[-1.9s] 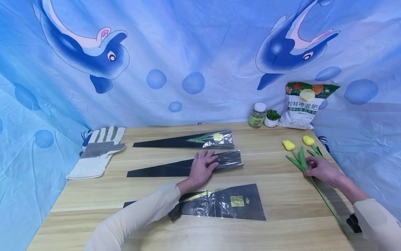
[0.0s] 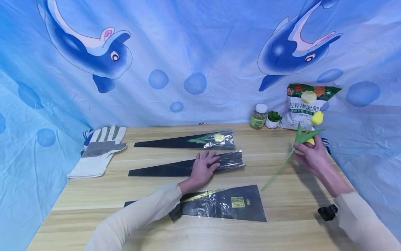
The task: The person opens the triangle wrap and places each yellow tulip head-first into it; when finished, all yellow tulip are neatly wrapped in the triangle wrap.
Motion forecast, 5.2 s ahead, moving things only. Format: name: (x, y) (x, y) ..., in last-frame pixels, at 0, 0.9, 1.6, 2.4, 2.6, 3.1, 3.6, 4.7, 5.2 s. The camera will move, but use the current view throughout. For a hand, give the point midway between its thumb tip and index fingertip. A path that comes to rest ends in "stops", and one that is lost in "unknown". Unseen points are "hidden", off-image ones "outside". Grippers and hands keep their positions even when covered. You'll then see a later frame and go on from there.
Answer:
yellow tulip: (293, 151) (288, 143) (279, 145) (268, 149) (264, 150) (258, 154) (255, 157) (243, 160) (240, 159)
right hand: (300, 138) (302, 132) (290, 135) (290, 140) (289, 142) (290, 142) (295, 142) (280, 152) (278, 150)

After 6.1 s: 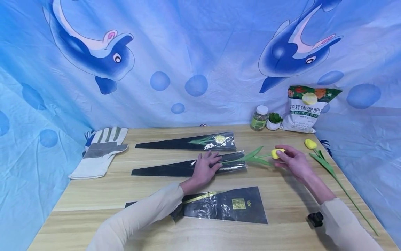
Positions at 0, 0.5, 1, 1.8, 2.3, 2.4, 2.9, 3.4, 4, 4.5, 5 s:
yellow tulip: (237, 161) (230, 162) (224, 163) (218, 164) (217, 164) (216, 164) (214, 165) (211, 165) (206, 166) (205, 166) (201, 164)
right hand: (274, 150) (267, 151) (261, 152) (255, 154) (251, 156) (250, 156) (247, 156) (243, 154) (238, 156) (239, 158) (246, 159)

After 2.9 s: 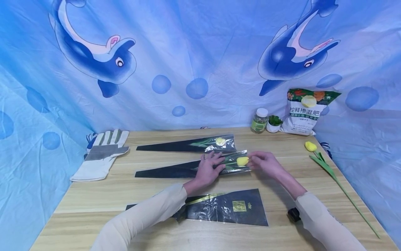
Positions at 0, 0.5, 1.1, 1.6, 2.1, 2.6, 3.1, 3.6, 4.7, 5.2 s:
yellow tulip: (214, 166) (211, 166) (207, 167) (206, 168) (202, 165) stops
black triangle flower wrap with gold label: (202, 208) (202, 208) (202, 208) (202, 208) (202, 208) (202, 208) (202, 208) (202, 202) (201, 200) (201, 199)
left hand: (222, 163) (223, 163) (224, 163) (225, 164) (225, 164) (222, 170) (226, 200) (228, 200) (227, 195) (227, 195)
right hand: (247, 158) (243, 156) (239, 158) (239, 160) (246, 161) (255, 165) (261, 176) (260, 184) (261, 187) (259, 191)

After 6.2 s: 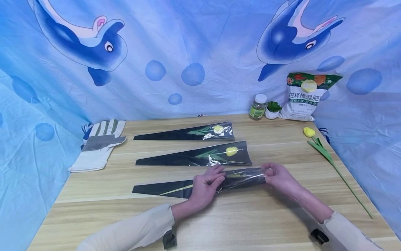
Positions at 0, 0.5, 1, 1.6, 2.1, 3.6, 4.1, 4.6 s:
yellow tulip: (331, 162) (331, 162) (331, 162) (331, 162) (331, 162) (331, 162) (326, 165) (321, 167)
left hand: (222, 178) (223, 181) (226, 182) (229, 184) stops
right hand: (259, 175) (261, 170) (252, 168) stops

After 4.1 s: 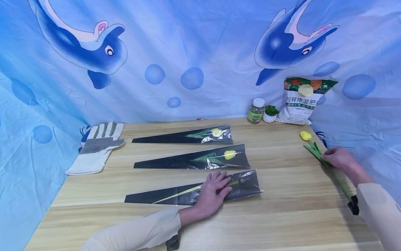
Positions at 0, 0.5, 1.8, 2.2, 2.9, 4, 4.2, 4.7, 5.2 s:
yellow tulip: (323, 168) (319, 170) (304, 160) (303, 154) (291, 163) (282, 170) (283, 170) (280, 171) (268, 177)

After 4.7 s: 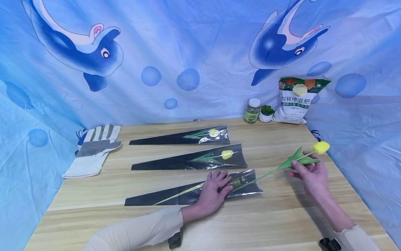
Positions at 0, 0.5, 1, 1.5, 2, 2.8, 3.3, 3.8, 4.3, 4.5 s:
yellow tulip: (276, 169) (264, 176) (263, 177) (254, 181) (254, 181) (255, 181) (253, 183) (244, 185) stops
right hand: (297, 159) (286, 165) (287, 167) (277, 172) (290, 167) (295, 164) (280, 173) (271, 175) (277, 173) (280, 171)

